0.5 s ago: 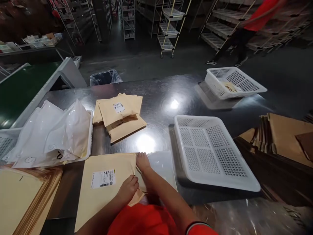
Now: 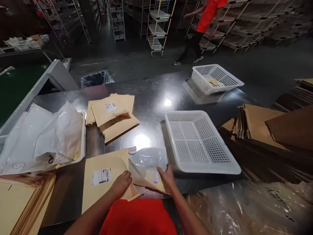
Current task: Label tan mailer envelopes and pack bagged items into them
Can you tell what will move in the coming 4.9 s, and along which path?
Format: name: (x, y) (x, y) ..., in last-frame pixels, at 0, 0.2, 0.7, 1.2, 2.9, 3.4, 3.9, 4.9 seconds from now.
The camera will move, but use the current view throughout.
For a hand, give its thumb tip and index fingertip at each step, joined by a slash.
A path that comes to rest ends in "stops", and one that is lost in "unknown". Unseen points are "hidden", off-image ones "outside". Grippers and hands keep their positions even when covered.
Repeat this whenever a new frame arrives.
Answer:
tan padded mailer envelope: (108, 180) (108, 174) (124, 174) (114, 173) (114, 172) (112, 173) (110, 173) (107, 168)
thin adhesive liner strip: hidden hidden hidden (140, 177) hidden (145, 158) (141, 162) (177, 221)
left hand: (130, 181)/(131, 183) (129, 177)/(131, 179) (143, 181)/(143, 182) (130, 177)/(128, 161) (133, 176)/(129, 163) (129, 176)/(129, 163) (129, 174)/(127, 161) (127, 171)/(124, 160)

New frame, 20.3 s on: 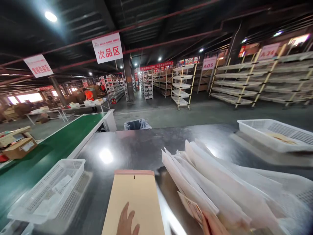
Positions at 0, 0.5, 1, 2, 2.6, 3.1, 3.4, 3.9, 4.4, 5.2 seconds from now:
strip of shipping labels: hidden (127, 226) outside outside outside outside outside outside outside outside
white paper slip: hidden hidden hidden hidden hidden (78, 233) (47, 199) hidden hidden hidden
left hand: (140, 223)/(139, 211) (126, 220)/(134, 224) outside outside outside unknown

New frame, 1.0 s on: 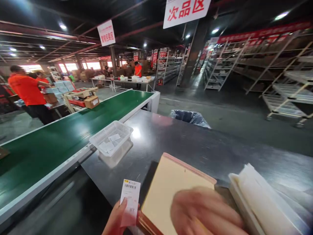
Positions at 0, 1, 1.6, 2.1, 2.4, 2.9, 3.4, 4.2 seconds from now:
strip of shipping labels: (130, 202) (93, 198) (182, 234) (162, 219) (153, 212) (138, 200) (183, 229) (129, 228)
white paper slip: hidden hidden hidden (136, 182) (115, 146) hidden hidden hidden
left hand: (129, 195)/(134, 199) (88, 197)/(90, 200) (170, 216)/(156, 226) unknown

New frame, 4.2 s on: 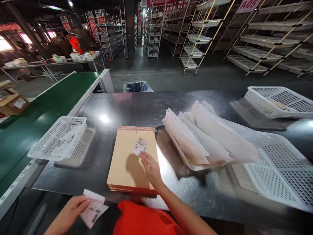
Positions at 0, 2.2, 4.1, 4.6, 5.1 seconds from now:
strip of shipping labels: (93, 208) (82, 199) (94, 191) (85, 172) (90, 175)
tan mailer envelope with pink flap: (134, 158) (154, 165) (149, 164) stops
white shipping label: (140, 148) (154, 170) (149, 168) (149, 168) hidden
tan mailer envelope with pink flap: hidden (105, 155) (105, 155) (105, 155) (150, 154)
white shipping label: hidden hidden (101, 151) (102, 157) (148, 158)
left hand: (96, 201)/(95, 210) (75, 190)/(81, 193) (86, 177)/(89, 175) (81, 177)/(85, 175) (91, 176)/(93, 175)
right hand: (143, 159)/(139, 156) (170, 163)/(170, 164) (100, 163)/(100, 153) (98, 188)/(97, 172) (158, 178)/(150, 173)

